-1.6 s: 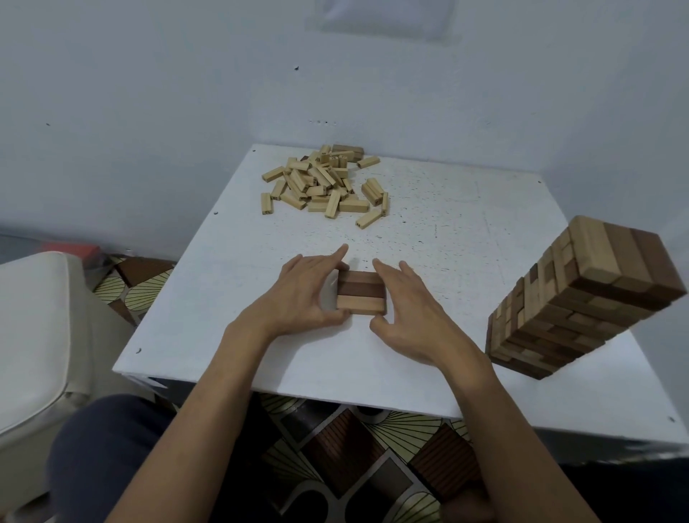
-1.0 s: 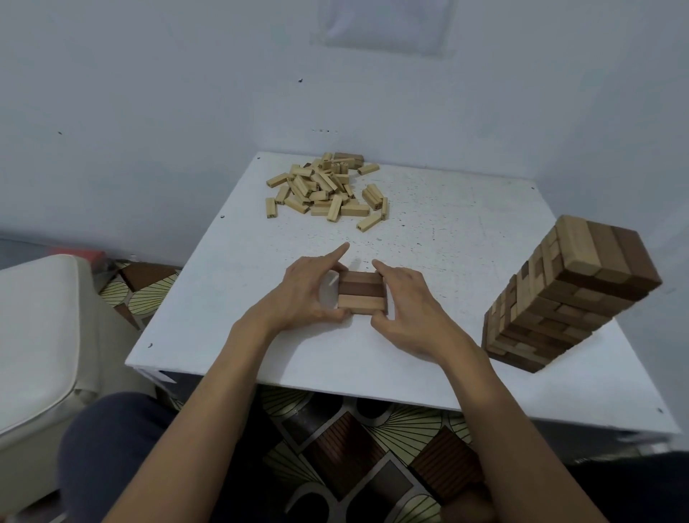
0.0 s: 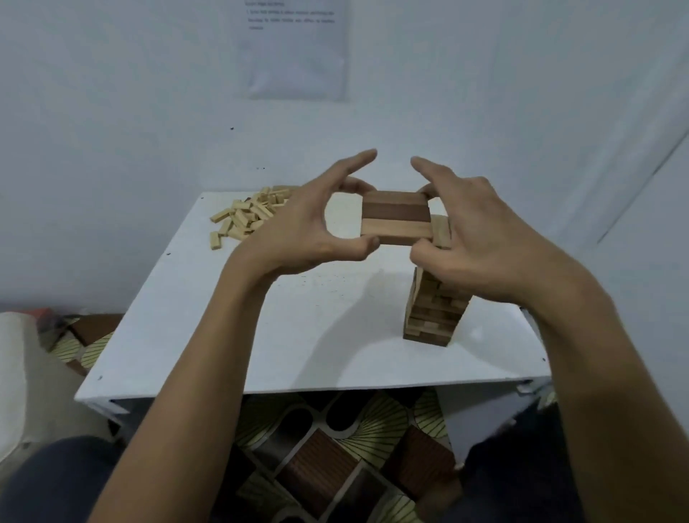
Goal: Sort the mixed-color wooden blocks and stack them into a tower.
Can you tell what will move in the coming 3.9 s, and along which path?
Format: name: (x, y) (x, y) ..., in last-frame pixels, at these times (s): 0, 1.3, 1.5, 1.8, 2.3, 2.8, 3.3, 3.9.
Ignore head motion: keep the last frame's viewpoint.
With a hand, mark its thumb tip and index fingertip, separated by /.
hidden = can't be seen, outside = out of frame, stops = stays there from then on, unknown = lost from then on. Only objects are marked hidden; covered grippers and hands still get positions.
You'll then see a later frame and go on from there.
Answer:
row of three wooden blocks: (396, 216) (467, 226) (467, 226) (470, 227) (469, 228) stops
left hand: (377, 241)/(372, 155) (463, 242)/(452, 171) (441, 187)/(428, 167) (436, 200)/(426, 184) (440, 201)/(432, 186) (441, 203)/(433, 188) (474, 256)/(434, 172) (460, 257)/(443, 165)
right hand: (414, 238)/(410, 154) (483, 251)/(485, 181) (531, 190)/(519, 174) (519, 207)/(502, 192) (509, 207)/(493, 192) (507, 209)/(490, 193) (471, 258)/(506, 189) (466, 262)/(488, 178)

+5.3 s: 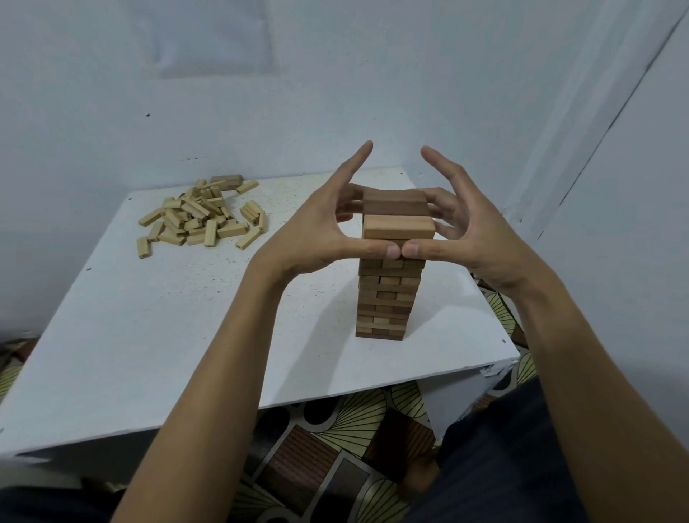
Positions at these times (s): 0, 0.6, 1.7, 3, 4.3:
left hand: (400, 244)/(372, 143) (344, 196)/(341, 172) (333, 199)/(328, 178) (343, 265)/(389, 264) (301, 355)/(308, 334)
right hand: (401, 249)/(421, 152) (454, 203)/(438, 177) (430, 226)/(452, 183) (430, 272)/(388, 260) (322, 365)/(309, 374)

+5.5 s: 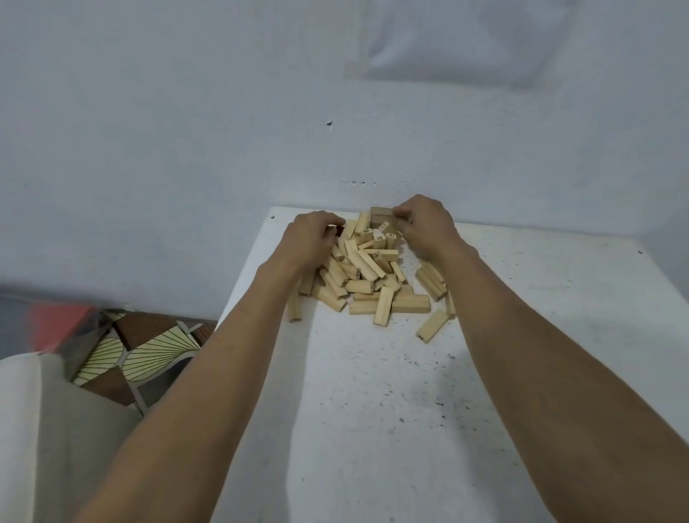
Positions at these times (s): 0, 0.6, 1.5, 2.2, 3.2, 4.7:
dark brown wooden block: (337, 230) (336, 242) (333, 267) (404, 442) (450, 484) outside
pair of light brown wooden blocks: (384, 217) (387, 232) (428, 264) (433, 489) outside outside
left hand: (327, 228)/(341, 225) (336, 251)/(347, 244) (321, 270)/(316, 267) (385, 447)/(384, 432) outside/(440, 492) outside/(465, 488)
right hand: (401, 222)/(397, 219) (403, 235)/(397, 236) (438, 278)/(443, 266) (444, 512)/(438, 481) outside/(458, 470) outside/(464, 519)

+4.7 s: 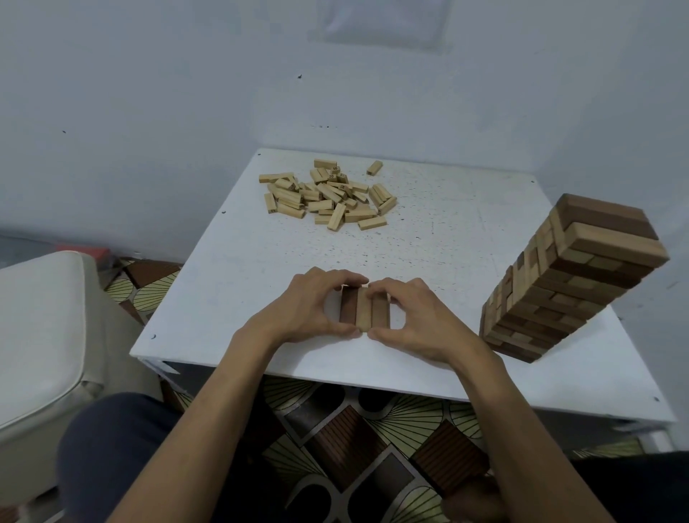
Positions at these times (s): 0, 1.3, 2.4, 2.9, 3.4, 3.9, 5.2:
dark brown wooden block: (349, 305) (394, 249) (585, 201) (579, 206) stops
pair of light brown wooden blocks: (372, 308) (440, 256) (633, 210) (627, 216) stops
left hand: (361, 329)/(367, 278) (416, 302)/(434, 172) (619, 235)/(634, 135) (614, 245)/(628, 148) (605, 254)/(628, 145) (606, 156)/(568, 141) (561, 205)/(558, 189)
right hand: (369, 331)/(364, 290) (433, 300)/(450, 218) (643, 245)/(650, 168) (632, 253)/(633, 179) (644, 262)/(632, 175) outside outside/(621, 210)

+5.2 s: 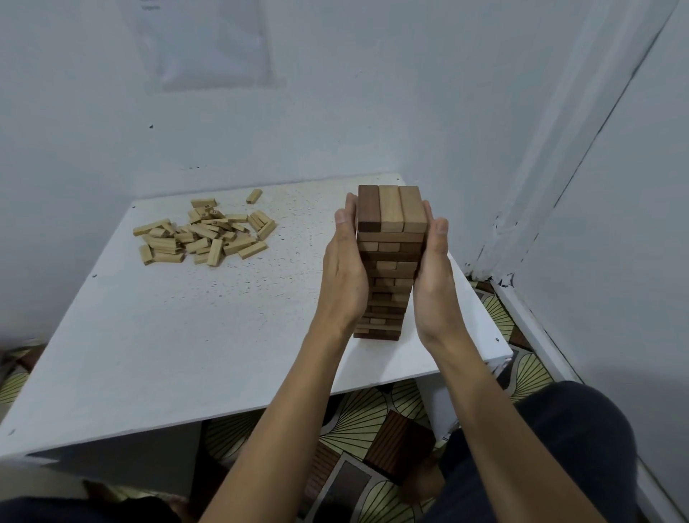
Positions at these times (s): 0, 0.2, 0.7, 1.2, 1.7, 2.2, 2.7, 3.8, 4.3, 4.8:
left hand: (342, 209)/(359, 193) (345, 212)/(365, 199) (344, 212)/(365, 200) (342, 233)/(367, 221) (340, 234)/(375, 225) (343, 235)/(377, 224) (342, 253)/(367, 249) (359, 330)/(349, 268) (373, 326)/(372, 273) (370, 324)/(371, 279)
right hand: (431, 216)/(408, 199) (429, 220)/(404, 205) (427, 224)/(402, 206) (424, 247)/(401, 230) (422, 252)/(401, 233) (422, 252)/(400, 235) (415, 271)/(394, 258) (394, 333)/(409, 273) (385, 328)/(385, 277) (386, 329)/(386, 281)

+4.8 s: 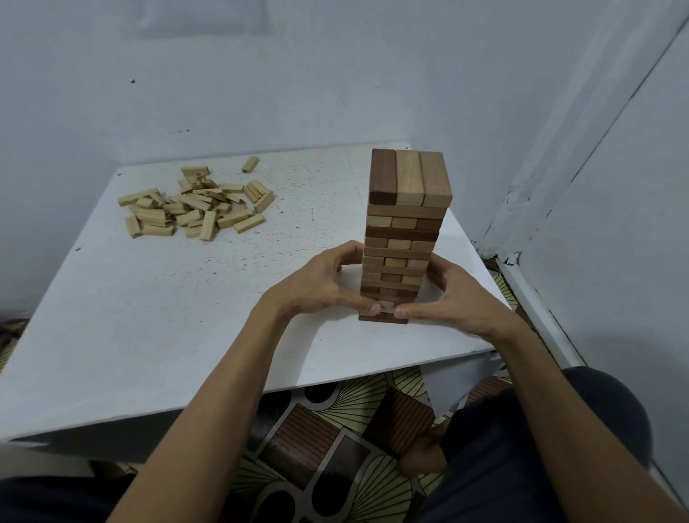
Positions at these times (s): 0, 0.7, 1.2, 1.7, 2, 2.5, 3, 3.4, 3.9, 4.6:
left hand: (377, 306)/(379, 257) (380, 306)/(380, 256) (379, 308)/(378, 257) (380, 323)/(379, 270) (380, 323)/(379, 270) (355, 309)/(354, 247) (340, 246)/(364, 246) (347, 257)/(393, 254) (348, 258)/(398, 254) (294, 334)/(308, 323)
right hand: (395, 313)/(395, 260) (396, 310)/(395, 262) (395, 311)/(394, 262) (396, 323)/(394, 274) (395, 325)/(394, 275) (423, 309)/(424, 253) (447, 262)/(409, 245) (438, 265)/(393, 250) (432, 263)/(394, 246) (363, 346)/(350, 351)

